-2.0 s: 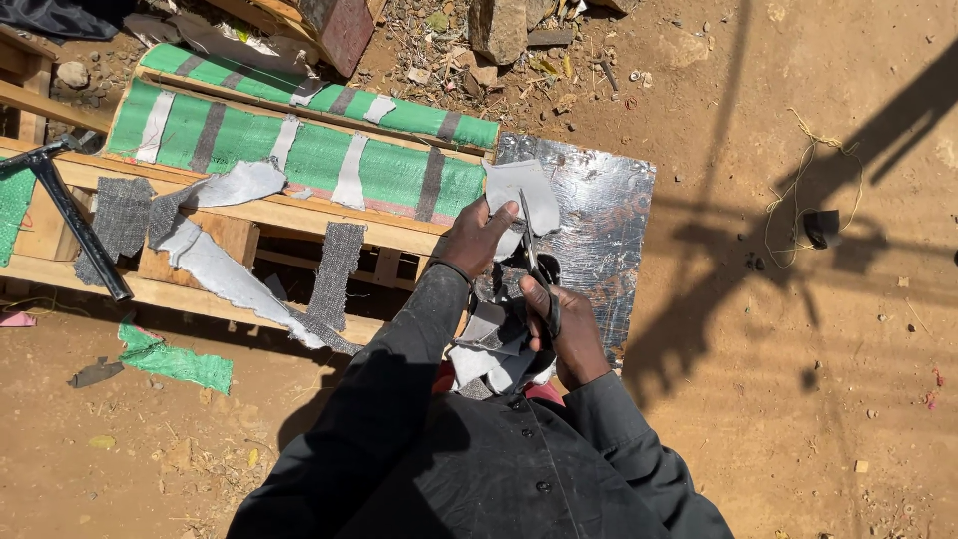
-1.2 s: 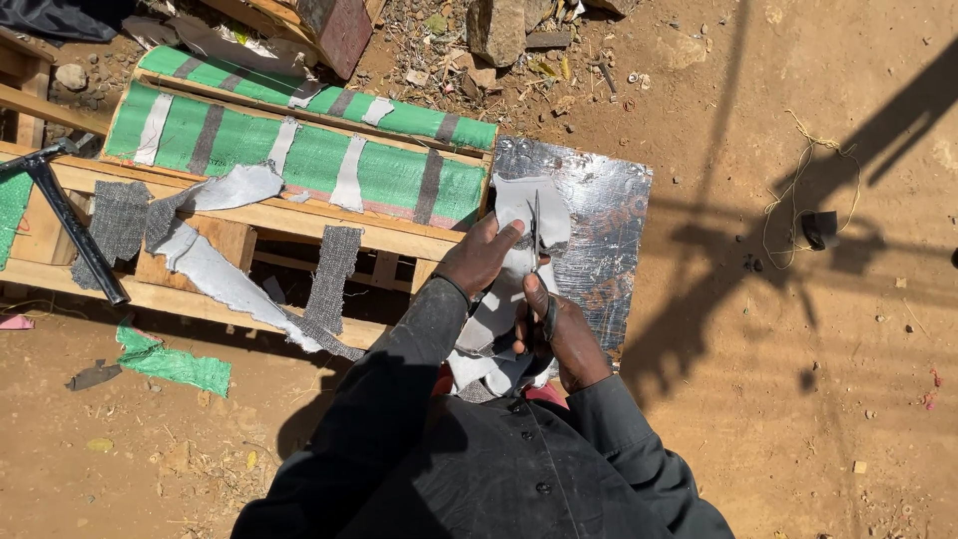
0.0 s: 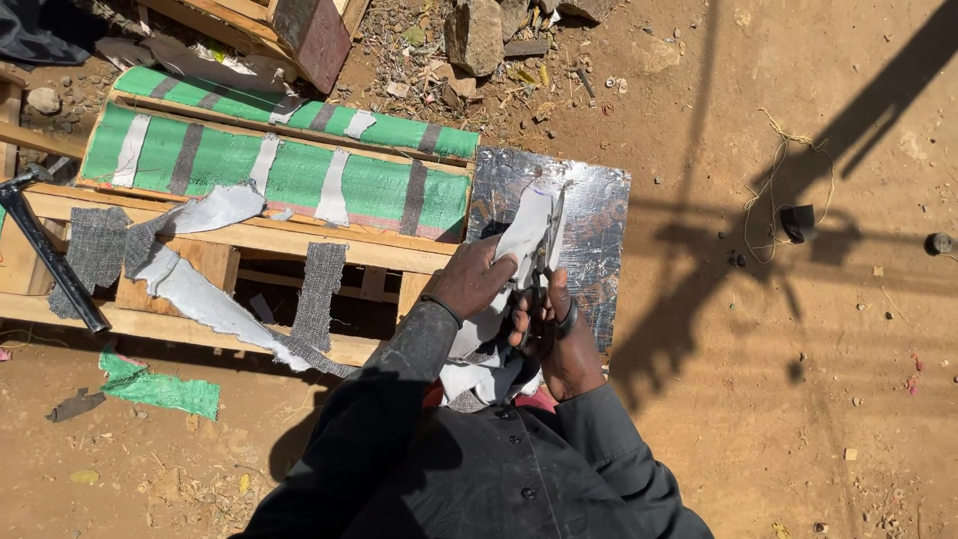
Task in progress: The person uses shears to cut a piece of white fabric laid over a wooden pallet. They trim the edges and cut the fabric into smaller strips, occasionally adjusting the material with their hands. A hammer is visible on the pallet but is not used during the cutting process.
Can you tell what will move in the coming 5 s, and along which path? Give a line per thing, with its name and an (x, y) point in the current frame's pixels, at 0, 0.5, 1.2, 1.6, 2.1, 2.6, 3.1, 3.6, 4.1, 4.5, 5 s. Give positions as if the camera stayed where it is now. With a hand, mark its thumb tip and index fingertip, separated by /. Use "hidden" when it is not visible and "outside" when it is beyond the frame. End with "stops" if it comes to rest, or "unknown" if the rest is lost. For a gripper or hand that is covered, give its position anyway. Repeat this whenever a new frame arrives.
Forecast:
metal shears: (545, 265) (562, 222) (706, 187) (565, 277) (627, 305) (659, 307) (633, 268) (585, 271) (731, 126) (587, 229) (606, 269)
bundle of grey and white fabric: (494, 310) (502, 296) (499, 320) (503, 324) (516, 342) (533, 262) (592, 267) (530, 260) (592, 230) (545, 248) (544, 288)
left hand: (516, 249)/(515, 228) (507, 235)/(505, 219) (489, 254)/(483, 237) (521, 334)/(491, 282) (491, 326)/(505, 301) (543, 216)/(506, 205) (618, 255)/(566, 203) (499, 219)/(472, 209) (554, 201)/(524, 183) (510, 266)/(508, 245) (552, 335)/(545, 253)
right hand: (569, 268)/(523, 306) (572, 232)/(537, 255) (726, 189)/(675, 214) (550, 286)/(560, 317) (615, 315)/(623, 340) (651, 325)/(651, 337) (596, 311)/(592, 300) (574, 312)/(568, 301) (669, 152)/(685, 136) (581, 273)/(601, 258) (565, 288)/(580, 284)

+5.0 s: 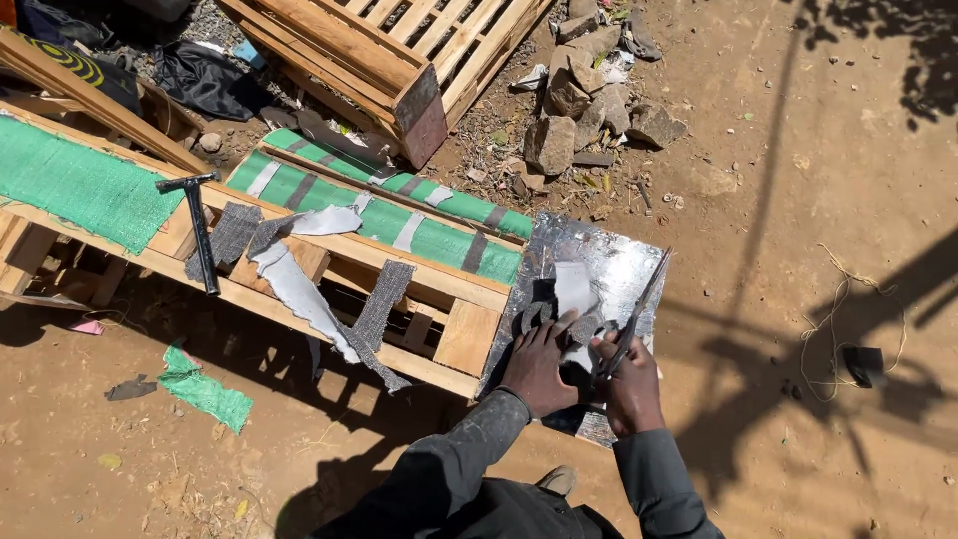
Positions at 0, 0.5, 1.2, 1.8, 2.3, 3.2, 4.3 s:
metal shears: (629, 329) (674, 323) (690, 385) (702, 412) (581, 397) hidden (468, 298)
bundle of grey and white fabric: (569, 337) (510, 292) (538, 312) (557, 316) (557, 316) (509, 326) (481, 326)
black metal hammer: (199, 232) (199, 232) (199, 232) (199, 232) (199, 232) (199, 232) (195, 212)
left hand: (570, 387)/(576, 309) (497, 286)/(488, 250) (557, 374)/(542, 309) (693, 433)/(648, 395) (603, 395)/(567, 383) (474, 314)/(474, 294) (216, 234)/(185, 240)
right hand: (589, 341)/(603, 341) (630, 329)/(637, 342) (672, 421)/(682, 424) (707, 462)/(714, 469) (676, 469)/(639, 448) (498, 343)/(536, 321) (493, 359)/(529, 328)

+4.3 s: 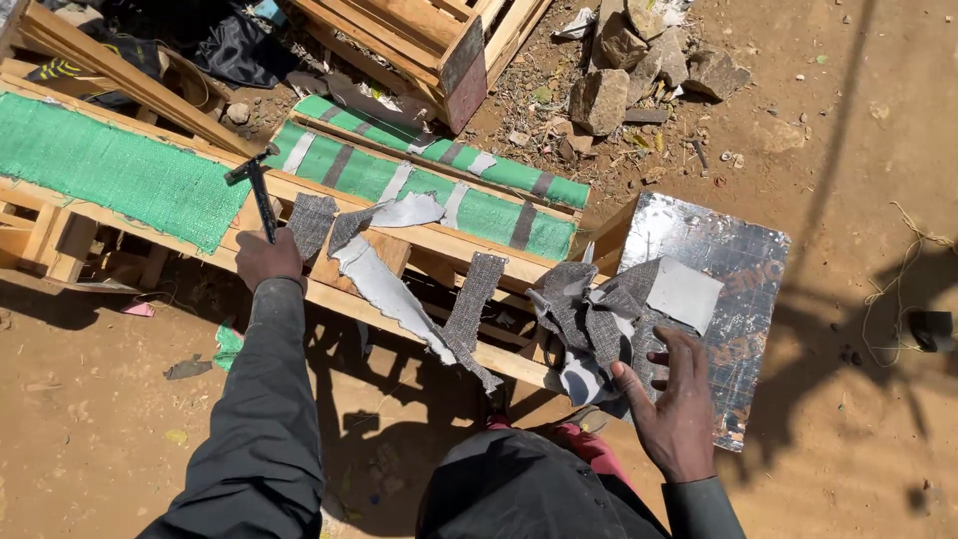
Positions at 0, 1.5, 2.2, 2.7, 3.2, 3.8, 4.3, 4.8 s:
bundle of grey and white fabric: (594, 326) (627, 330) stops
black metal hammer: (263, 202) (892, 199) outside (792, 234) outside outside (721, 224) (939, 112)
glossy black plywood board: (693, 317) (703, 309) (712, 302) stops
left hand: (285, 224)/(254, 232) (699, 300)/(656, 243) (708, 297)/(652, 246) (708, 293)/(656, 243) (718, 293)/(658, 241) (678, 300)/(654, 240) (707, 293)/(659, 242) (697, 301)/(656, 238)
right hand: (619, 367)/(653, 331) (925, 261)/(908, 286) outside/(939, 248) (814, 267)/(827, 292) outside outside (737, 240)/(760, 255) (870, 189)/(835, 148)

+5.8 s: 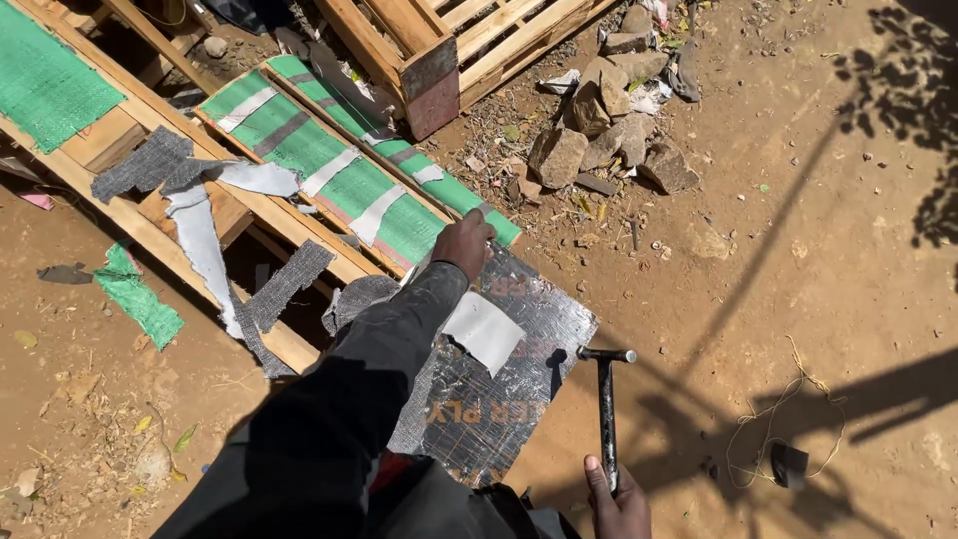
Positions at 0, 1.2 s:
black metal hammer: (608, 416) (554, 410)
left hand: (487, 245)/(492, 229) (478, 267)/(472, 244)
right hand: (590, 459)/(603, 496) (547, 455)/(574, 490)

